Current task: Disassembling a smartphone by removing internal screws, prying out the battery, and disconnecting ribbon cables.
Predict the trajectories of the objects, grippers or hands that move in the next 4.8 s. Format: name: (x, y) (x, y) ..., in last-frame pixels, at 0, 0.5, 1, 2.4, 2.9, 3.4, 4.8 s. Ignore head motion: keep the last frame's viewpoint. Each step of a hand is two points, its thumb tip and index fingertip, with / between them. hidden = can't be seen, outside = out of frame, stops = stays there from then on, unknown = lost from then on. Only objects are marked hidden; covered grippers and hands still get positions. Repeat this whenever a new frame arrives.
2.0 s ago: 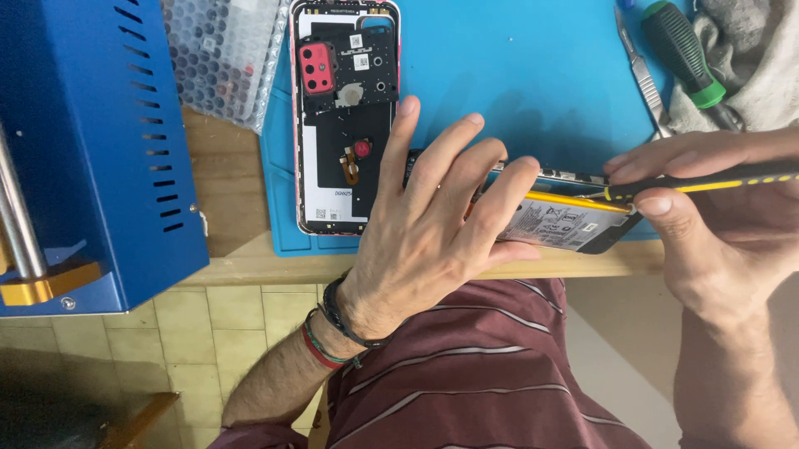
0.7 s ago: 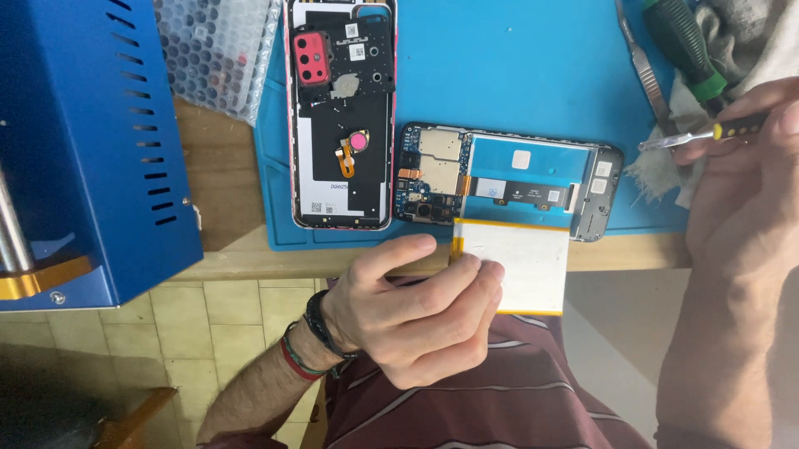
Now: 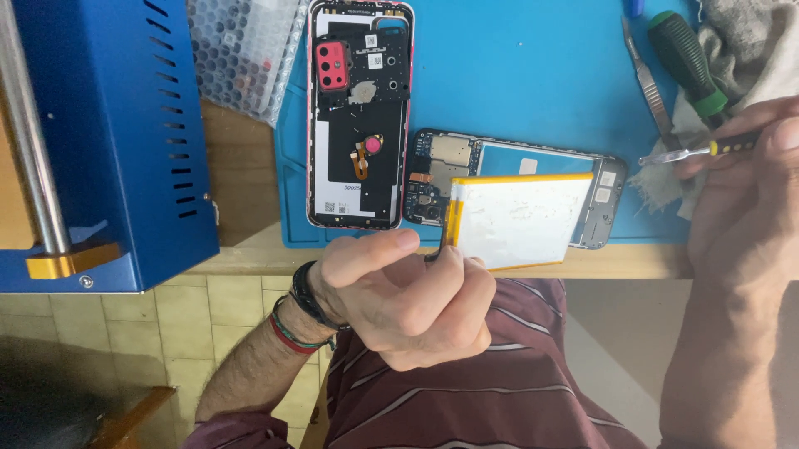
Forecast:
silver phone battery with yellow edges: (516, 222) (550, 215) (552, 128) hidden hidden hidden hidden
black and yellow pry tool: (739, 143) (743, 142) (650, 125) hidden hidden (749, 177) (762, 168)
opened smartphone chassis with circuit board: (516, 172) (516, 172) (516, 172) (492, 190) (493, 186) (513, 192) (504, 190)
left hand: (470, 315)/(469, 287) (487, 202)/(486, 223) (540, 114)/(535, 96) (439, 185)/(443, 185) (436, 180)/(441, 179) (494, 223)/(465, 188) (482, 229)/(445, 121)
right hand: (784, 122)/(728, 135) (797, 124)/(768, 119) (584, 155)/(609, 128) unknown

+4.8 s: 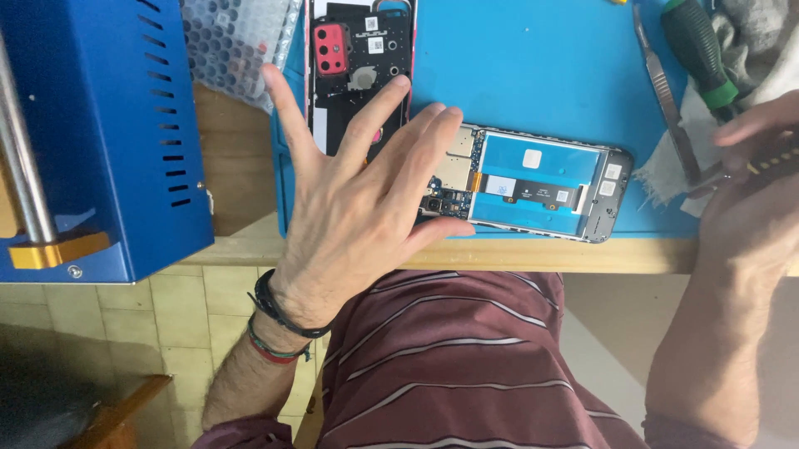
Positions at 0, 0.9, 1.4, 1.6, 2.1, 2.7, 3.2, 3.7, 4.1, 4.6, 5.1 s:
black and yellow pry tool: (774, 161) (771, 117) (606, 303) (532, 316) (481, 303) (480, 289) (486, 291) (515, 291) (540, 295) (533, 292) (502, 292)
opened smartphone chassis with circuit board: (514, 181) (520, 173) (506, 170) (498, 168) (503, 167) (510, 165) (509, 166) (507, 167) stops
left hand: (489, 220)/(456, 108) (512, 234)/(446, 152) (499, 241)/(445, 134) (468, 196)/(441, 144) (478, 231)/(443, 144) (451, 139)/(445, 143) (456, 143)/(447, 145) (448, 138)/(443, 145) (485, 234)/(443, 144) (479, 214)/(443, 145) (469, 182)/(443, 145)
right hand: outside/(721, 142) outside/(760, 183) (575, 298)/(589, 277) (497, 276)/(507, 290) (473, 282)/(461, 292) (469, 271)/(460, 269) (469, 267)/(469, 266) (492, 279)/(497, 261) (520, 276)/(524, 260) (510, 275)/(514, 258) (481, 269)/(478, 265)

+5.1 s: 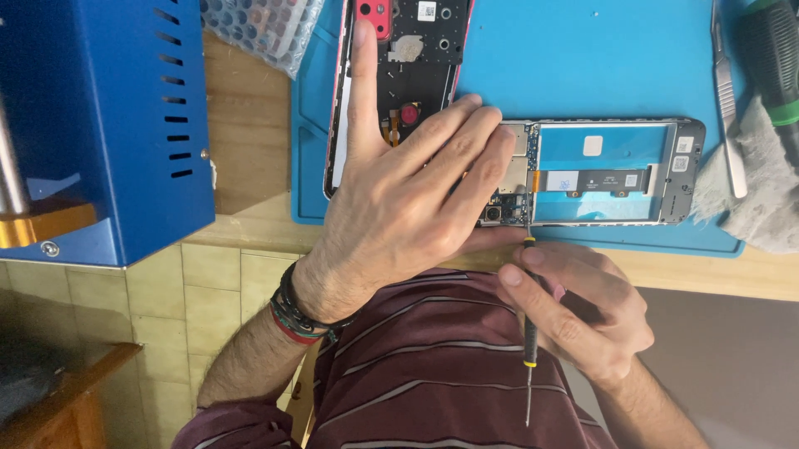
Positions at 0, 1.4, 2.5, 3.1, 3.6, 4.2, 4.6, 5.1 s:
black and yellow pry tool: (531, 303) (764, 307) (556, 319) (551, 307) (543, 305) (549, 316) (589, 315) (551, 309)
opened smartphone chassis with circuit board: (569, 172) (598, 152) (571, 172) stops
left hand: (534, 187)/(497, 139) (600, 201)/(491, 147) (521, 167)/(490, 155) (512, 143)/(490, 156) (506, 141)/(489, 158) (528, 183)/(489, 159) (554, 237)/(490, 157) (544, 215)/(490, 159)
right hand: (507, 275)/(508, 272) (749, 274)/(722, 265) (525, 277)/(554, 284) (527, 274)/(546, 269) (526, 272)/(530, 262) (524, 289)/(542, 276) (564, 275)/(577, 279) (538, 276)/(538, 275)

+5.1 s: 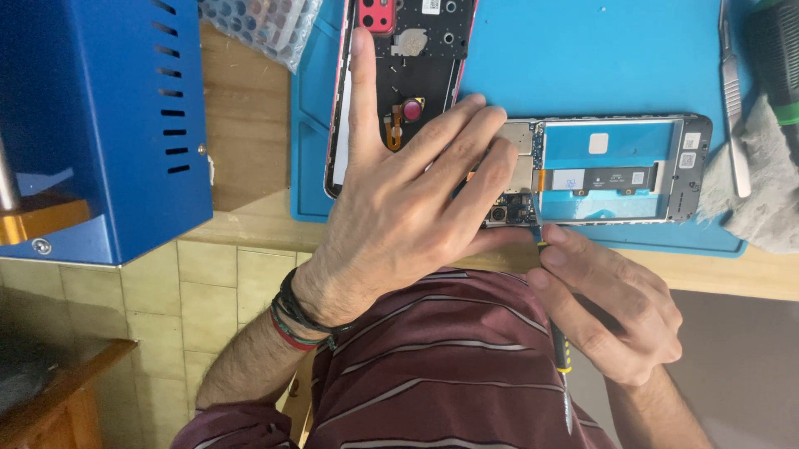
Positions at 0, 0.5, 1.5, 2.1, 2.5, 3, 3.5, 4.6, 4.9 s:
black and yellow pry tool: (554, 308) (571, 314) (546, 307) (553, 308) (549, 308) (545, 301) (653, 307) outside outside
flat ribbon cable with orange connector: (595, 178) (595, 178) (595, 178) (595, 178) (595, 178) (597, 181) (654, 182) (730, 184) (726, 177)
left hand: (552, 214)/(495, 156) (557, 240)/(496, 153) (555, 245)/(496, 151) (560, 240)/(497, 152) (561, 235)/(495, 152) (559, 237)/(496, 153) (554, 250)/(492, 157) (577, 244)/(498, 154) (569, 234)/(511, 146)
right hand: (540, 275)/(541, 274) (550, 279)/(554, 277) (514, 287)/(529, 282) (529, 285)/(537, 279) (526, 282)/(532, 281) (527, 275)/(528, 277) (655, 259)/(651, 279) outside (791, 187)/(797, 183)

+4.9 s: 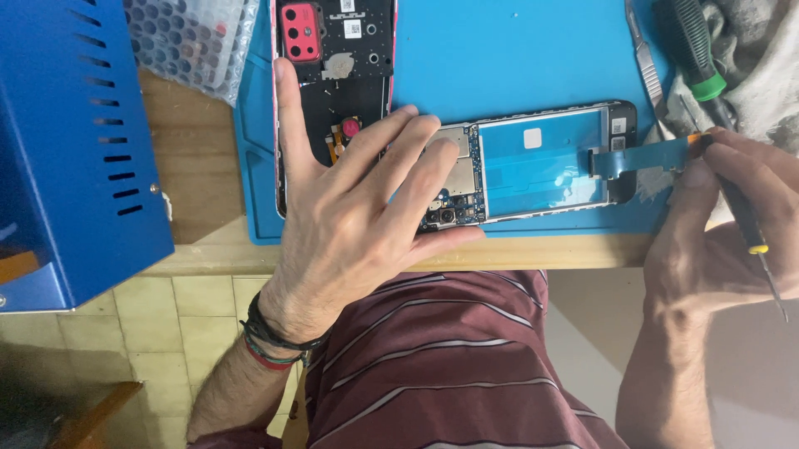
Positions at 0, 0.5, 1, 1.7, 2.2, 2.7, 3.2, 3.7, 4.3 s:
black and yellow pry tool: (734, 197) (715, 183) (711, 178) (707, 182) stops
opened smartphone chassis with circuit board: (516, 166) (533, 166) (618, 161) (563, 142) (552, 144) (553, 145) (552, 144) (557, 143) (563, 143)
flat ribbon cable with orange connector: (649, 156) (652, 151) (671, 146) (658, 146) stops
left hand: (507, 226)/(440, 150) (505, 232)/(436, 142) (547, 251)/(559, 169) (502, 222)/(471, 91) (504, 221)/(462, 104) (501, 220)/(463, 102) (499, 219)/(464, 102) (502, 221)/(466, 101) (498, 213)/(466, 102)
right hand: (713, 158)/(715, 154) (697, 141)/(701, 142) (694, 140)/(698, 139) (686, 148)/(694, 143) (685, 146)/(693, 147) (686, 148)/(691, 144) (683, 148)/(692, 144) (685, 144)/(692, 140) (690, 143)/(689, 140)

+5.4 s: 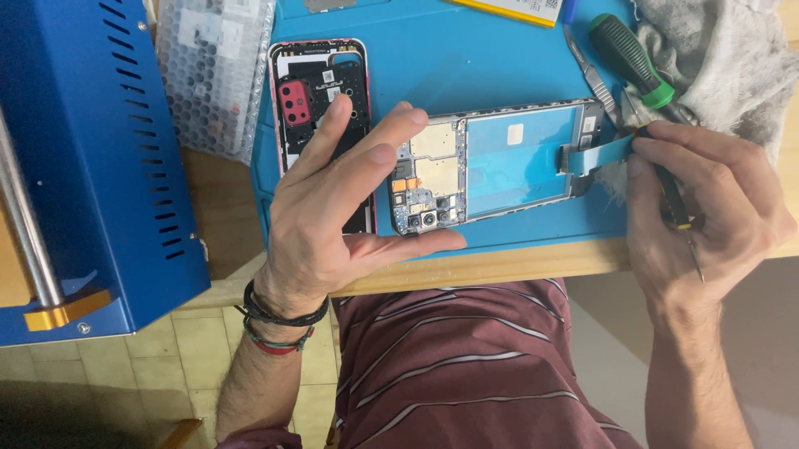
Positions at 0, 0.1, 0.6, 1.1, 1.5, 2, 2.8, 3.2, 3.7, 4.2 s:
opened smartphone chassis with circuit board: (494, 167) (496, 168) (558, 184) (551, 159) (490, 166) (489, 169) (504, 171) (522, 170) (534, 169) (532, 169)
left hand: (467, 231)/(388, 144) (470, 239)/(380, 144) (549, 327)/(483, 182) (579, 229)/(518, 148) (497, 241)/(424, 115) (515, 243)/(429, 106) (486, 222)/(428, 107) (499, 239)/(436, 125) (500, 225)/(455, 168) (501, 226)/(451, 171)

